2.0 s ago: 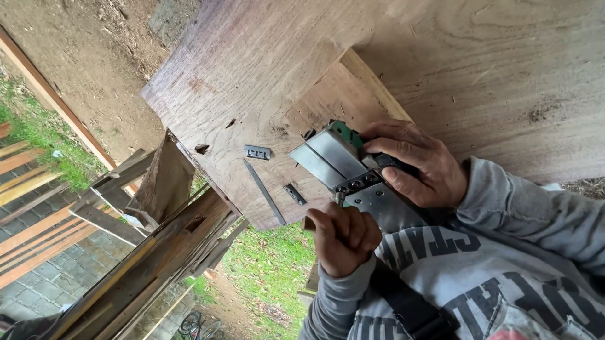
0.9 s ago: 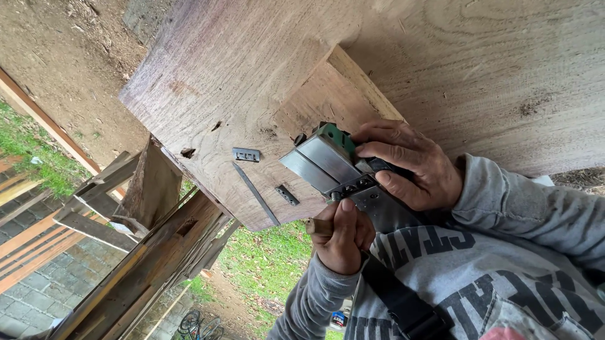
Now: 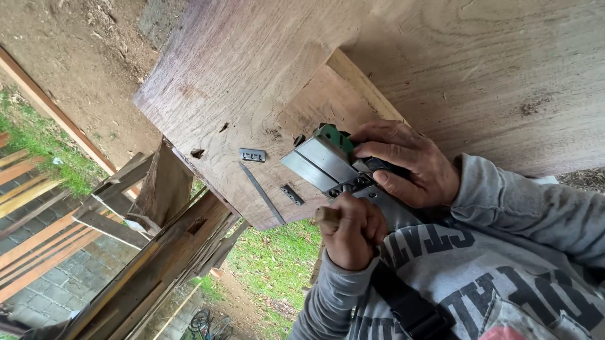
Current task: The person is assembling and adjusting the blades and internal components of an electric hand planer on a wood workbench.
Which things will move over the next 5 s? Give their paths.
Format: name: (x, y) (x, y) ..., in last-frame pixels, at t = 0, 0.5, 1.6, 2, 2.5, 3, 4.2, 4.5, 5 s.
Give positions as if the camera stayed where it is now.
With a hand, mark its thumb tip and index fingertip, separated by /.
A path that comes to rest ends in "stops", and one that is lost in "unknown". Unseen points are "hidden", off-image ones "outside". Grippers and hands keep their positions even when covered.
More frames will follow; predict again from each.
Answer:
green and silver electric hand planer: (346, 179) (343, 172) (348, 174) (346, 172) (345, 170) (351, 205) (355, 198) (353, 201) (351, 205)
T-wrench with wooden handle: (329, 214) (333, 213) (342, 210) (357, 210) (356, 207) hidden (302, 242) stops
left hand: (339, 201)/(356, 222) (362, 195)/(360, 220) (374, 191)/(376, 214) (393, 198)/(383, 223) (393, 201)/(374, 225) (330, 234)/(328, 235) (276, 161)/(247, 162) (275, 154)/(242, 149) (265, 169)/(253, 151)
right hand: (380, 175)/(362, 151) (379, 173)/(357, 149) (380, 177)/(362, 151) (379, 177)/(362, 152) (377, 174)/(359, 149) (376, 190)/(358, 160) (389, 181)/(370, 150) (386, 187)/(366, 150) (381, 192)/(362, 151)

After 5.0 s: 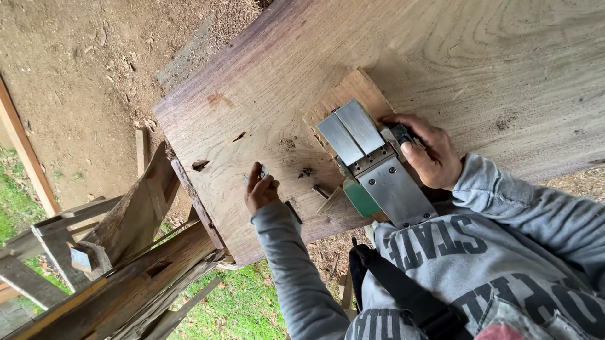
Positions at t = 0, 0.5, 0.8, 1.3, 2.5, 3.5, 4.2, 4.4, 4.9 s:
silver planer blade with holder: (262, 173) (313, 171) (371, 169) (376, 159) (381, 160) (368, 160) (368, 160) (368, 160) hidden
black three-hole blade clamp plate: (294, 212) (294, 212) (294, 212) (294, 212) (294, 212) (298, 216) (314, 233) (309, 239) (367, 173)
left hand: (267, 180)/(257, 164) (340, 190)/(332, 183) (377, 181)/(377, 172) (375, 170)/(372, 163) (385, 175)/(375, 163) (301, 230)/(290, 201) (298, 259)/(305, 256) (295, 278)/(301, 270) (354, 192)/(344, 182)

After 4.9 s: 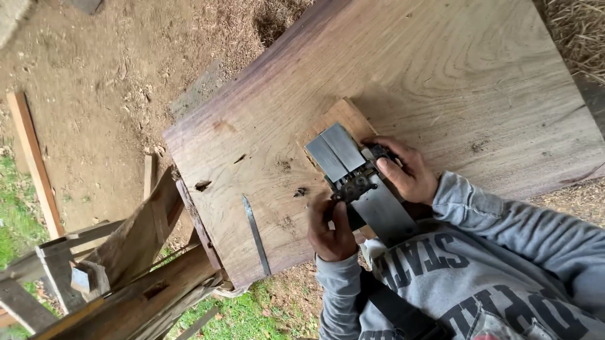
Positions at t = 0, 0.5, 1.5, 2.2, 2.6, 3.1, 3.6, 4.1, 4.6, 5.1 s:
black three-hole blade clamp plate: (354, 188) (361, 176) (354, 178) stops
small dark bolt: (303, 190) (303, 190) (297, 188) (358, 172) (366, 167) (364, 167) hidden hidden hidden hidden
small dark bolt: (302, 194) (302, 194) (302, 194) (302, 194) (302, 194) (302, 194) (302, 194) (314, 191) (327, 188) (343, 185)
left hand: (341, 204)/(333, 194) (352, 190)/(343, 181) (301, 191)/(294, 189) (354, 179)/(349, 171) (366, 173)/(359, 167) (366, 177)/(360, 160) (300, 196)/(292, 188) (301, 195)/(297, 187) (300, 193)/(297, 187) (338, 189)/(332, 184)
right hand: (382, 160)/(371, 140) (385, 162)/(372, 142) (380, 160)/(368, 142) (382, 163)/(370, 141) (381, 163)/(369, 142) (380, 165)/(369, 143) (370, 177)/(362, 166) stops

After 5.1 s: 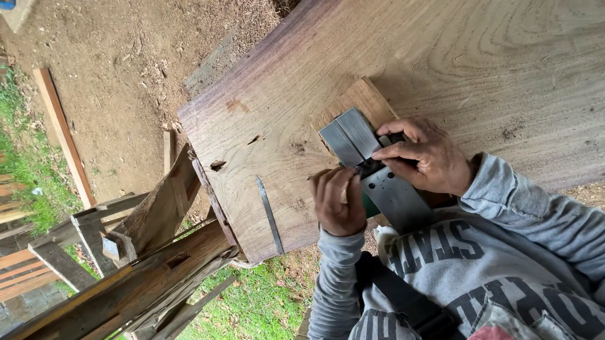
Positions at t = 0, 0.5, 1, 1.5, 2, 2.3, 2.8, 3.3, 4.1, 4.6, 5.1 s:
small dark bolt: (357, 171) (371, 162) (373, 159) (374, 158) (376, 157) hidden hidden hidden hidden hidden hidden
small dark bolt: (311, 175) (311, 175) (311, 175) (311, 175) (311, 175) (311, 175) (306, 181) (361, 172) stops
left hand: (351, 175)/(346, 170) (369, 168)/(364, 162) (369, 167)/(364, 160) (374, 173)/(361, 158) (363, 172)/(364, 159) (310, 186)/(300, 178) (306, 184)/(303, 176) (363, 174)/(356, 168) (363, 176)/(354, 162) (361, 173)/(351, 166) (361, 176)/(356, 163)
right hand: (385, 165)/(376, 155) (384, 167)/(380, 155) (382, 166)/(380, 154) (383, 169)/(379, 153) (382, 165)/(383, 153) (377, 172)/(369, 151) (371, 169)/(371, 156) (376, 169)/(369, 160) (376, 170)/(372, 160) (377, 169)/(370, 160) (375, 173)/(372, 160)

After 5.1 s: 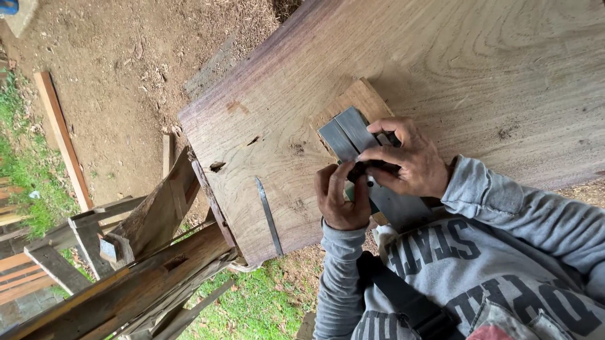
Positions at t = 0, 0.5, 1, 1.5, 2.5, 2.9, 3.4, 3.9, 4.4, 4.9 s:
T-wrench with wooden handle: hidden hidden (328, 191) (357, 158) (376, 147) (379, 161) (374, 163) (372, 167) (375, 165) (378, 166)
left hand: (358, 176)/(353, 162) (343, 180)/(344, 166) (335, 200)/(333, 188) (351, 172)/(350, 160) (373, 162)/(369, 151) (377, 161)/(361, 140) (372, 161)/(330, 135) (372, 162)/(331, 135) stops
right hand: (371, 173)/(369, 159) (371, 168)/(371, 156) (381, 159)/(375, 146) (371, 176)/(370, 140) (377, 164)/(372, 151) (380, 163)/(374, 162) (381, 161)/(375, 149) (376, 166)/(373, 151) stops

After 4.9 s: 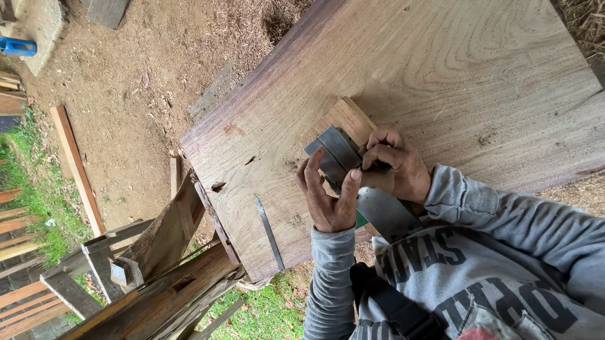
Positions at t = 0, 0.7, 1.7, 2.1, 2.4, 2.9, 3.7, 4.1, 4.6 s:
T-wrench with wooden handle: (361, 178) (360, 175) (356, 177) (338, 170) (362, 170) (345, 185) (343, 178) (349, 174) (350, 177)
left hand: (357, 173)/(321, 151) (371, 175)/(329, 152) (358, 181)/(359, 165) (347, 176)/(334, 163) (362, 182)/(354, 165) (347, 192)/(304, 168) (341, 193)/(302, 171) (335, 196)/(302, 172) (348, 191)/(314, 174)
right hand: (359, 179)/(361, 163) (365, 178)/(357, 170) (356, 183)/(354, 158) (353, 186)/(352, 173) (356, 184)/(352, 175) (351, 185)/(349, 170) (354, 180)/(346, 169) (354, 185)/(349, 172) (352, 185)/(353, 173)

